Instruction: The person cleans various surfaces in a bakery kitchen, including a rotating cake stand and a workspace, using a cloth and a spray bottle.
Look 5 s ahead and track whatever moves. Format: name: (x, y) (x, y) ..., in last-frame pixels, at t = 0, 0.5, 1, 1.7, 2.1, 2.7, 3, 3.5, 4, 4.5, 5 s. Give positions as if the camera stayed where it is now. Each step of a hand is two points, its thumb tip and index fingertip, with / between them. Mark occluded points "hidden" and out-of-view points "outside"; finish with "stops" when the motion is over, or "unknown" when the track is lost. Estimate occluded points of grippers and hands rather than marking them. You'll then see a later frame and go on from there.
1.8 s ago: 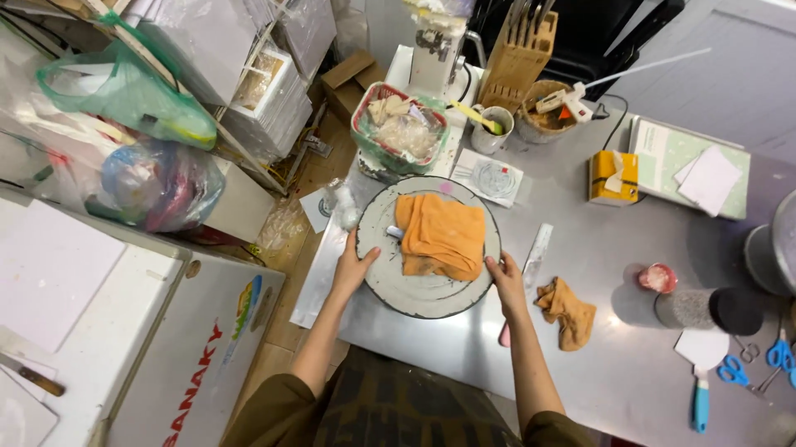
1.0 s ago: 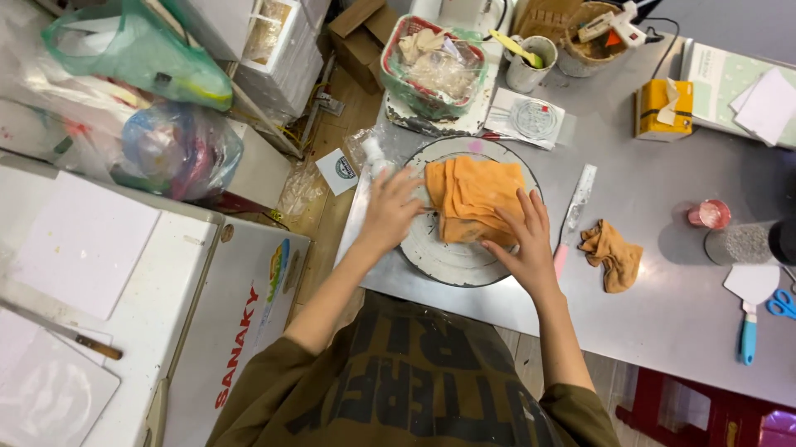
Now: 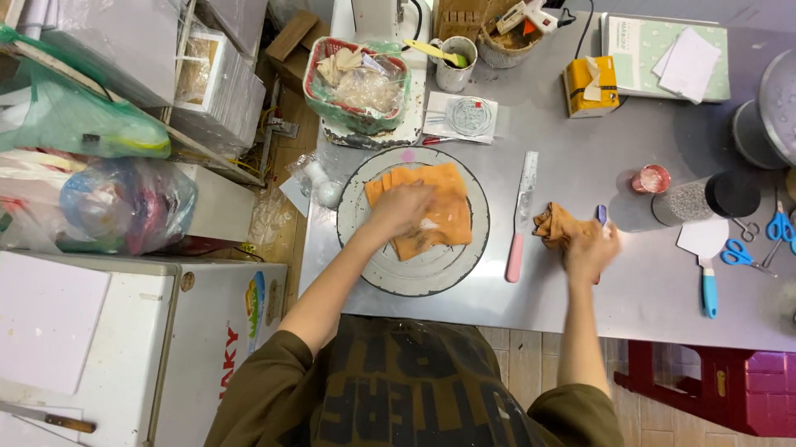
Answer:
folded orange cloth: (396, 211) (396, 211) (396, 211) (396, 211) (424, 197) (430, 209) (473, 260) (554, 235) (554, 234) (553, 236) (567, 233)
orange cloth: (433, 202) (461, 230) (432, 213) (479, 241) (554, 106) (542, 102) stops
small purple spatula with dark handle: (602, 223) (609, 248) stops
pink-handled palette knife: (521, 217) (521, 217) (521, 217) (521, 217) (521, 217) (535, 198) (577, 199) (585, 202) (590, 215) stops
crumpled brownish cloth: (562, 230) (562, 230) (562, 230) (562, 230) (562, 230) (579, 230) (610, 228) (622, 225) stops
left hand: (430, 203)/(433, 190) (470, 260)/(471, 214) (402, 216)/(377, 183) (452, 214)/(455, 179) (407, 196)/(394, 168) (422, 226)/(426, 206) (458, 250)/(458, 223) (525, 239)/(509, 204) (551, 275)/(548, 236) (521, 237)/(501, 221) (552, 257)/(550, 228)
right hand: (577, 230)/(595, 218) (467, 207)/(444, 182) (518, 201)/(501, 190) (501, 231)/(492, 214) (584, 103)/(556, 97) (525, 233)/(538, 213) (568, 230)/(584, 209) (584, 253)/(593, 233) (580, 263)/(594, 241) (550, 257)/(552, 237) (561, 243)/(558, 219)

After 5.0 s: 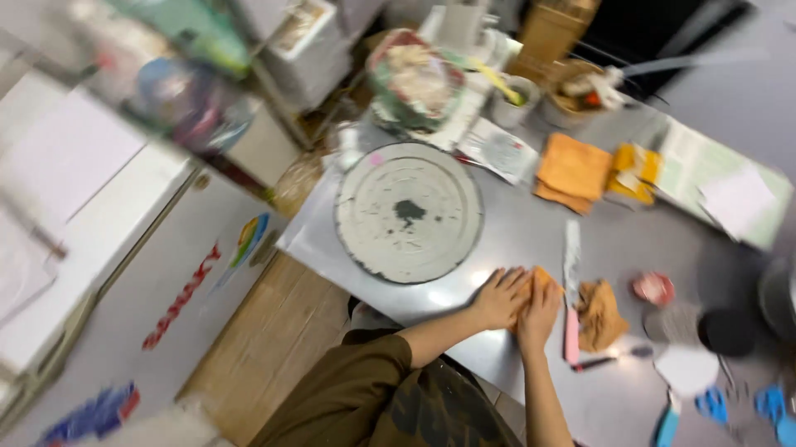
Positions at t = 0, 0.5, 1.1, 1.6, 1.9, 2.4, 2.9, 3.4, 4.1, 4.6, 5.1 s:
white board with translucent square sheet: outside outside outside (25, 265) (14, 291) outside outside stops
long wooden-handled knife: (14, 227) (14, 227) (14, 227) (14, 227) (14, 227) (14, 227) (14, 227) outside outside stops
white square cake board: (75, 155) (75, 155) (75, 155) (75, 155) (75, 155) (75, 155) (75, 155) (75, 155) (91, 143) (71, 161) outside
left hand: (520, 314)/(530, 285) (307, 307)/(302, 285) (13, 347)/outside (11, 319)/(10, 331) outside outside outside outside (36, 261)/(47, 254) (41, 282)/(54, 277) outside/(10, 345)
right hand: (533, 302)/(539, 278) (392, 329)/(396, 300) (110, 218)/(108, 210) (77, 231)/(83, 219) (29, 220)/(24, 199) outside outside outside (115, 153)/(129, 118) (92, 144)/(107, 142) outside

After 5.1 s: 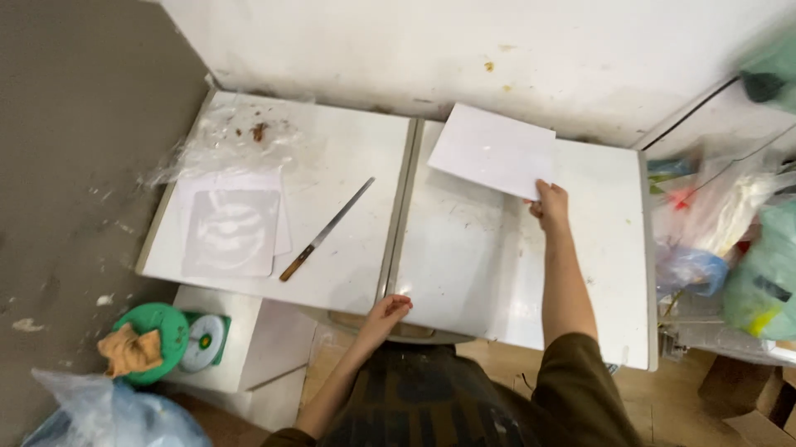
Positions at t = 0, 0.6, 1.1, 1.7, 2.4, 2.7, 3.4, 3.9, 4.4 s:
white square cake board: (494, 151) (349, 205) (366, 195) (523, 242) (728, 446) outside outside (640, 431) outside
left hand: (406, 303)/(409, 299) (357, 311)/(361, 306) (326, 294)/(326, 274) (455, 295)/(463, 283) outside/(620, 439) outside (574, 444)/(570, 436) (604, 433)/(592, 418) outside
right hand: (538, 181)/(534, 185) (398, 238)/(393, 237) (412, 246)/(406, 245) (554, 364)/(563, 347) outside outside outside outside outside

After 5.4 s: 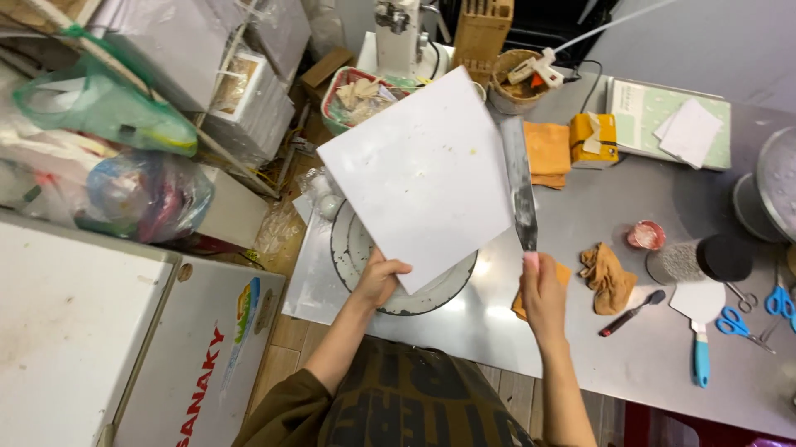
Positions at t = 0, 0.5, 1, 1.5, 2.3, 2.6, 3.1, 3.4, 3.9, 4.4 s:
pink-handled palette knife: (524, 211) (302, 257) (194, 232) (169, 210) (114, 273) (146, 210) (390, 207) (512, 259) (560, 239) (577, 160)
white square cake board: (420, 178) (309, 190) (212, 222) (151, 228) (153, 236) (159, 233) (233, 219) (324, 227) (382, 241) (390, 235)
left hand: (406, 266)/(400, 227) (325, 285)/(305, 245) (238, 306)/(216, 267) (185, 304)/(165, 269) (182, 304)/(153, 270) (182, 304)/(155, 271) (187, 283)/(192, 257) (261, 270)/(271, 251) (325, 273)/(307, 262) (379, 260)/(362, 239)
right hand: (534, 259)/(529, 265) (365, 288)/(372, 278) (262, 257)/(280, 255) (233, 229)/(253, 230) (188, 287)/(207, 281) (208, 251)/(228, 252) (400, 257)/(416, 248) (498, 295)/(513, 296) (539, 277)/(543, 281) (550, 200)/(551, 212)

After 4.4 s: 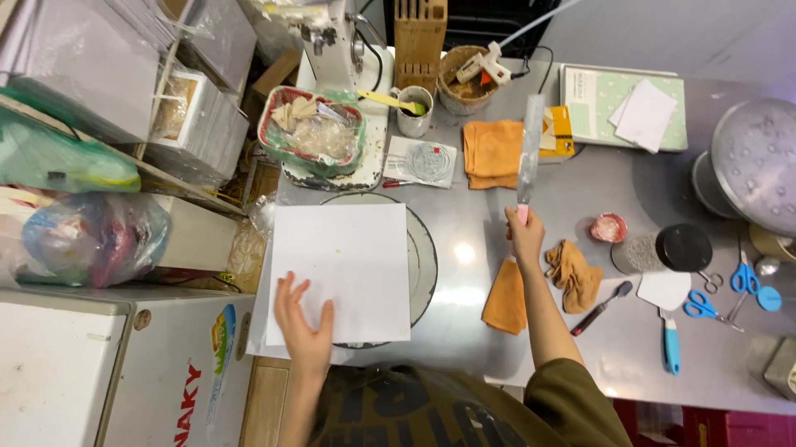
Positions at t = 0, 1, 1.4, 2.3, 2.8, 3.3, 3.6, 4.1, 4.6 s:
orange cloth: (493, 150) (438, 210) (385, 229) (294, 218) (206, 217) (333, 250) (347, 271) (378, 300) (344, 223)
pink-handled palette knife: (527, 168) (505, 130) (316, 251) (286, 308) (379, 299) (476, 229) (474, 244) (441, 272) (441, 272)
left hand: (330, 301)/(309, 281) (434, 264)/(438, 239) (349, 266)/(366, 249) (263, 257)/(256, 245) (188, 249)/(186, 229) (312, 305)/(321, 273) (301, 339)/(324, 302) (327, 363)/(352, 312) (294, 333)/(380, 303)
right hand: (509, 206)/(511, 217) (469, 209)/(457, 200) (355, 318)/(346, 303) (328, 361)/(347, 356) (414, 348)/(417, 348) (471, 273)/(482, 268) (463, 261)/(482, 243) (353, 314)/(355, 298) (308, 267)/(302, 258)

